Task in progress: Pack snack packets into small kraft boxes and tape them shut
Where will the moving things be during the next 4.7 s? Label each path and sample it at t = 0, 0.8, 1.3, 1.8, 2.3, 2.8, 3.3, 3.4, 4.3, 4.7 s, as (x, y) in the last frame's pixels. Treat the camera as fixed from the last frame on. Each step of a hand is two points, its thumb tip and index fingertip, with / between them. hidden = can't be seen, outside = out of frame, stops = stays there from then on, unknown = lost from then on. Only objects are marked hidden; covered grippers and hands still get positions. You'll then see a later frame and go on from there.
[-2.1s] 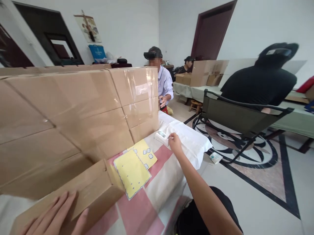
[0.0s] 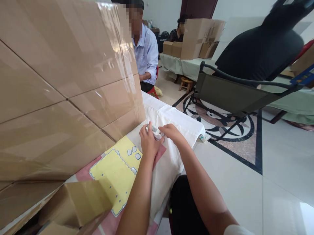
left hand: (161, 137)/(150, 122) (162, 137)/(151, 122) (162, 137)/(151, 122) (162, 137)/(151, 122) (163, 136)/(151, 122) (162, 137)/(151, 122) (162, 137)/(151, 122) (162, 137)/(151, 122) (160, 130)/(149, 124) (158, 131)/(149, 124)
right hand: (158, 128)/(161, 134) (164, 130)/(172, 136) (167, 131)/(175, 137) (169, 137)/(174, 140) (168, 135)/(175, 137) (169, 138)/(174, 134) (169, 138)/(173, 135) (169, 139)/(173, 136) (166, 138)/(171, 136) (168, 139)/(171, 140)

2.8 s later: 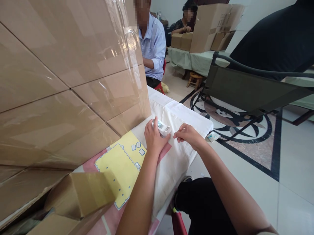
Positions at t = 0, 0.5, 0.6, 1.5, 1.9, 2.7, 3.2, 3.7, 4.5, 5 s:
left hand: (168, 134)/(156, 117) (168, 134)/(157, 117) (168, 134)/(157, 117) (165, 127)/(154, 119) stops
right hand: (175, 135)/(180, 131) (175, 136)/(180, 132) (175, 136)/(179, 133) (172, 135)/(177, 133) (174, 136)/(178, 137) (170, 132)/(173, 136) (175, 136)/(177, 139) (171, 130)/(174, 136) (174, 135)/(180, 140) (164, 127)/(170, 132)

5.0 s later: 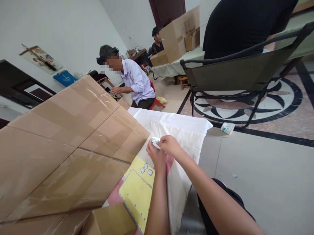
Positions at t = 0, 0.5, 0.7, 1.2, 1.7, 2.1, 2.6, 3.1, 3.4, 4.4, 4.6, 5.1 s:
right hand: (158, 144)/(163, 147) (168, 145)/(174, 150) (174, 147)/(179, 150) (170, 147)/(171, 149) (171, 147)/(173, 151) (170, 146)/(173, 149) (175, 151)/(174, 153) (173, 149)/(176, 153) (172, 148)/(174, 152) (174, 147)/(176, 153) (174, 147)/(175, 154) (175, 150)/(175, 153)

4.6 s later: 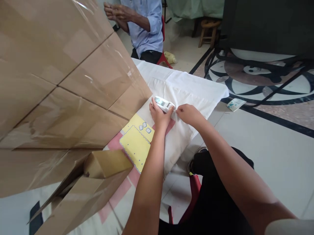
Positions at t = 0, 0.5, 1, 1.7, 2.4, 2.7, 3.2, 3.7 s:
small kraft box: (88, 189) (88, 189) (88, 189) (97, 181) (102, 174) (103, 178) (101, 179) (102, 176)
strip of clear tape: hidden (176, 113) (186, 120) (95, 221) (57, 207) (65, 200) (57, 208) (73, 193)
left hand: (172, 107)/(152, 97) (175, 113)/(153, 97) (174, 112)/(154, 99) (54, 209)/(42, 198) (82, 202)/(80, 189) (80, 204)/(79, 191) (77, 206)/(80, 193) (81, 204)/(81, 192)
right hand: (179, 111)/(179, 118) (179, 114)/(178, 117) (188, 117)/(188, 125) (106, 214)/(128, 204) (63, 196)/(75, 195) (72, 191)/(83, 189) (76, 197)/(76, 203) (81, 185)/(91, 183)

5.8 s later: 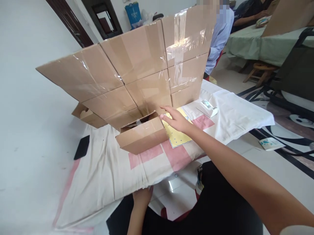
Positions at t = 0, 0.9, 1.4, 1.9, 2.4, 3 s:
right hand: (161, 116)/(159, 108) (154, 124)/(145, 115) (157, 126)/(151, 124) (156, 127)/(152, 126) stops

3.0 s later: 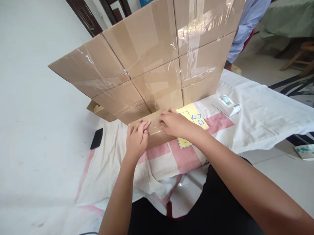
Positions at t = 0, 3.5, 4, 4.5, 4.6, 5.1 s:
small blue-edged white label sticker: (199, 116) (201, 116) (203, 113) (192, 113) (185, 112) (171, 108)
right hand: (162, 126)/(160, 126) (207, 117)/(205, 119) (209, 114)/(208, 116) (195, 115)/(198, 115) (187, 114)/(191, 113) (168, 114)/(171, 113)

